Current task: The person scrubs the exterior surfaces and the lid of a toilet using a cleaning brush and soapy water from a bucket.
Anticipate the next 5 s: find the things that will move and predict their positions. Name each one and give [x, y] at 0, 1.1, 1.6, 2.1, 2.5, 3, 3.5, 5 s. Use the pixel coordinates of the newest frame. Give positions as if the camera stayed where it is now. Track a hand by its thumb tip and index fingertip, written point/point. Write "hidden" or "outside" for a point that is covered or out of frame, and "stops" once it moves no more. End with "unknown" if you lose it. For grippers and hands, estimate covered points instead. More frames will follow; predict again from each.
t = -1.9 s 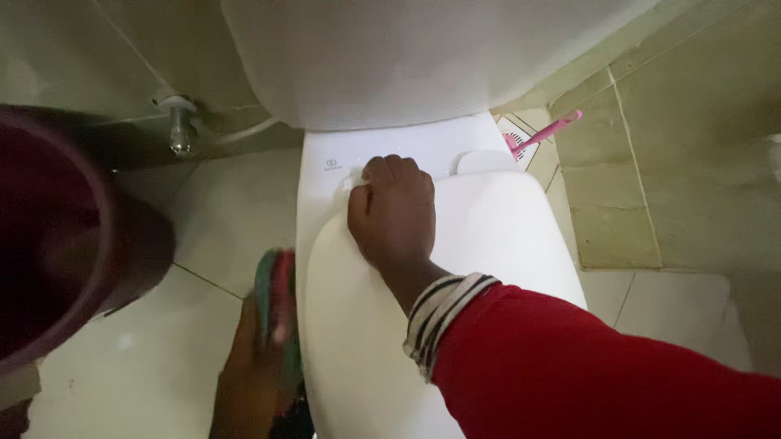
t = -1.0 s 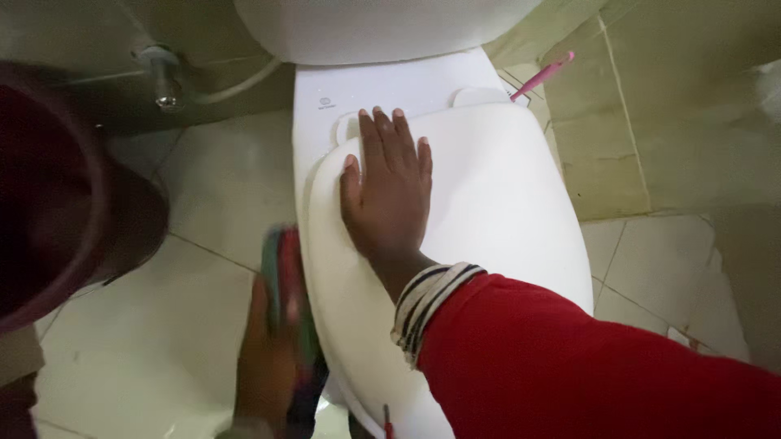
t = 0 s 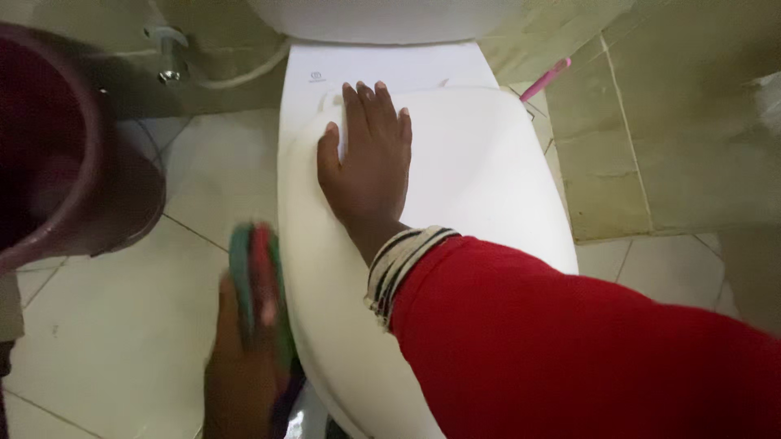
teal scrub brush with red bristles: [259, 287] [277, 288] [289, 330] [299, 329] [308, 341] [314, 354] [366, 431] [453, 379]
left hand: [269, 278]/[251, 253] [280, 276]/[272, 248] [303, 318]/[275, 291] [301, 290]/[274, 261] [297, 293]/[305, 265] [317, 340]/[304, 324] [366, 396]/[385, 408] [500, 326]/[515, 296]
right hand: [334, 131]/[353, 87] [333, 200]/[332, 146] [334, 215]/[331, 164] [334, 229]/[331, 181] [338, 226]/[336, 180] [379, 283]/[362, 237] [446, 366]/[447, 329] [478, 365]/[466, 349]

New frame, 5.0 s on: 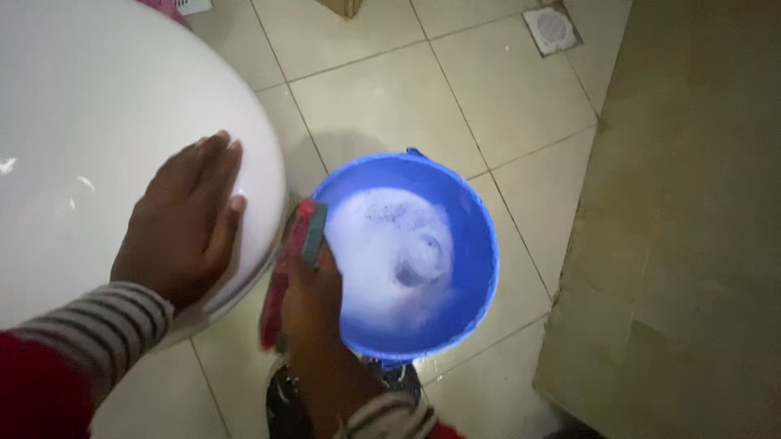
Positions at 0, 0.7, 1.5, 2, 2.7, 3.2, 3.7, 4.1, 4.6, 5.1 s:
teal scrub brush with red bristles: [297, 268] [317, 200] [304, 238] [319, 196] [320, 170] [322, 141] [313, 123] [311, 106] [275, 72] [251, 63]
left hand: [236, 199]/[232, 146] [233, 184]/[234, 132] [230, 173]/[233, 119] [241, 177]/[236, 123] [228, 173]/[187, 107] [234, 177]/[194, 113] [235, 182]/[197, 122] [244, 183]/[206, 120] [195, 46]/outside [199, 70]/[127, 5]
right hand: [301, 237]/[301, 224] [308, 175]/[313, 168] [310, 210]/[312, 201] [310, 193]/[310, 177] [318, 172]/[310, 165] [314, 135]/[308, 135] [316, 123]/[307, 120] [311, 102]/[304, 105] [268, 80]/[265, 91] [247, 64]/[240, 71]

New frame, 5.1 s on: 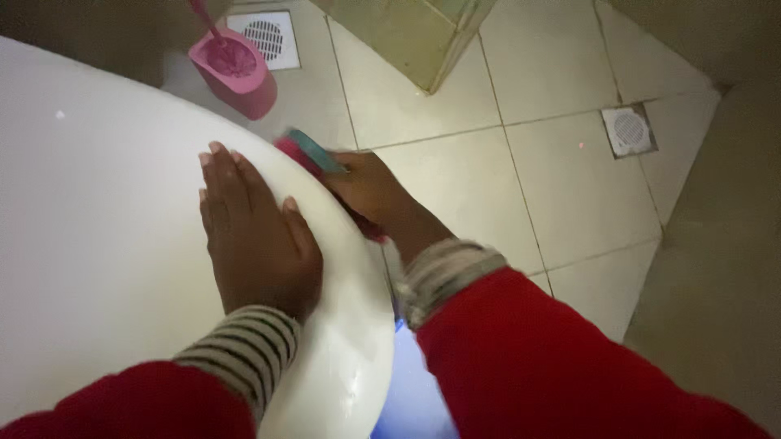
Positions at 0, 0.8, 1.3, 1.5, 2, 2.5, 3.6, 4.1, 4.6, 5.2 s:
teal scrub brush with red bristles: [327, 177] [356, 203] [343, 188] [277, 141] [261, 129] [271, 146] [149, 105] [200, 128] [261, 161] [201, 126]
left hand: [287, 205]/[231, 154] [289, 216]/[233, 170] [287, 219]/[231, 170] [287, 215]/[231, 164] [285, 218]/[232, 165] [163, 157]/[78, 103] [162, 176]/[60, 126] [152, 176]/[50, 126] [161, 177]/[62, 125] [159, 176]/[60, 126]
right hand: [325, 180]/[316, 182] [344, 197]/[333, 201] [330, 178]/[336, 190] [254, 125]/[268, 148] [234, 113]/[241, 129] [248, 134]/[253, 150] [116, 112]/[102, 75] [155, 110]/[154, 100] [182, 136]/[173, 138] [172, 108]/[170, 97]

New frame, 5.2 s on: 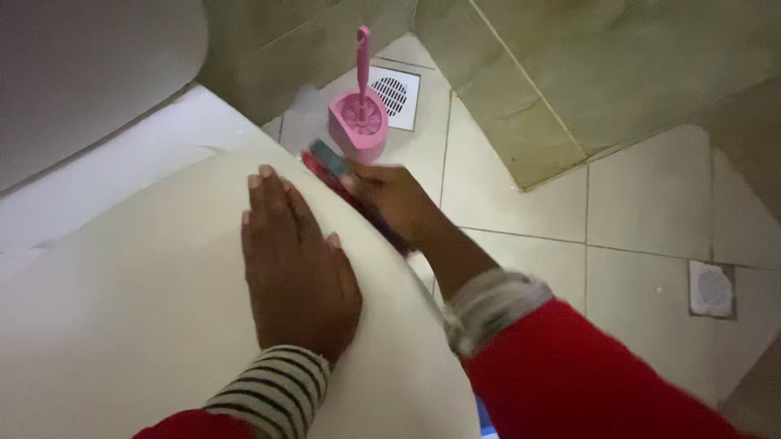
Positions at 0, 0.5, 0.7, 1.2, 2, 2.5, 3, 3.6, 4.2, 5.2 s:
teal scrub brush with red bristles: [353, 193] [367, 201] [301, 142] [327, 166] [301, 130] [325, 155] [381, 192] [359, 243] [304, 241] [250, 201]
left hand: [332, 240]/[283, 182] [335, 237]/[285, 179] [336, 240]/[287, 181] [332, 238]/[283, 181] [338, 237]/[288, 176] [330, 229]/[281, 169] [326, 215]/[264, 164] [171, 303]/[139, 242] [166, 320]/[127, 264] [132, 315]/[83, 272]
right hand: [342, 176]/[335, 161] [349, 181]/[338, 178] [287, 134]/[282, 112] [320, 176]/[306, 138] [298, 147]/[291, 103] [317, 164]/[308, 122] [359, 215]/[340, 156] [344, 264]/[328, 195] [260, 271]/[278, 220] [221, 259]/[237, 212]

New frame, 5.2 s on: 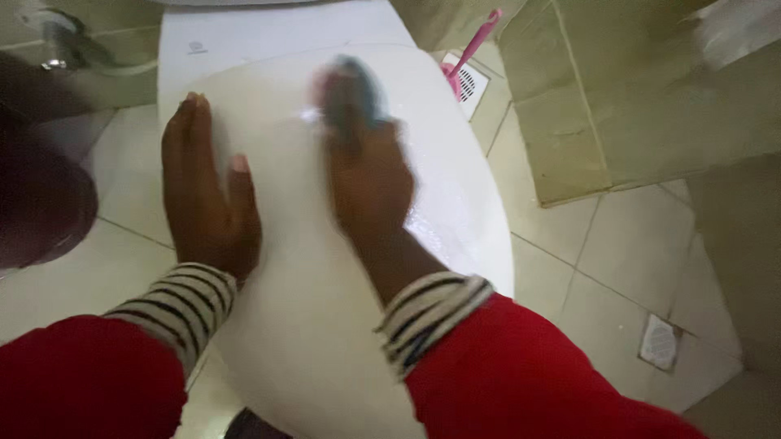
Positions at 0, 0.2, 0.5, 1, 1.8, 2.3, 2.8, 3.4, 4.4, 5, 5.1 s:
teal scrub brush with red bristles: [356, 116] [297, 198] [338, 99] [218, 133] [323, 101] [321, 115] [194, 106] [195, 173] [260, 153] [391, 112] [312, 117]
left hand: [236, 163]/[203, 107] [226, 160]/[193, 106] [240, 165]/[181, 102] [246, 163]/[165, 110] [197, 163]/[152, 123] [210, 166]/[153, 112] [103, 174]/[149, 146] [108, 130]/[140, 118] [155, 79]/[183, 94] [178, 78]/[187, 114] [173, 76]/[190, 117]
right hand: [312, 152]/[337, 119] [288, 223]/[283, 170] [303, 129]/[318, 107] [241, 155]/[198, 98] [295, 145]/[328, 105] [299, 152]/[322, 115] [184, 149]/[152, 80] [194, 181]/[191, 129] [263, 174]/[251, 111] [351, 141]/[376, 73] [314, 161]/[326, 83]

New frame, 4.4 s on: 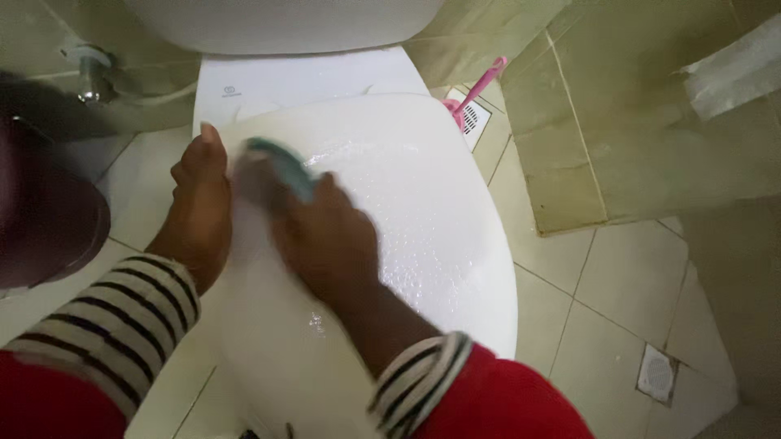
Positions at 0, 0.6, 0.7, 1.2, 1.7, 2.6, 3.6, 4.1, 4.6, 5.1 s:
teal scrub brush with red bristles: [287, 189] [404, 156] [335, 158] [285, 184] [360, 127] [394, 167] [354, 100] [335, 114] [380, 151] [240, 191]
left hand: [204, 125]/[219, 133] [215, 119]/[215, 147] [210, 117]/[217, 149] [215, 122]/[224, 150] [211, 120]/[215, 144] [219, 126]/[217, 143] [207, 123]/[200, 141] [217, 124]/[204, 140] [206, 123]/[205, 138] [118, 170]/[192, 145]
right hand: [287, 207]/[282, 152] [367, 180]/[393, 123] [334, 197]/[348, 130] [301, 199]/[304, 166] [330, 168]/[329, 115] [350, 192]/[366, 138] [357, 100]/[375, 67] [318, 126]/[331, 94] [341, 176]/[375, 134] [224, 215]/[207, 151]

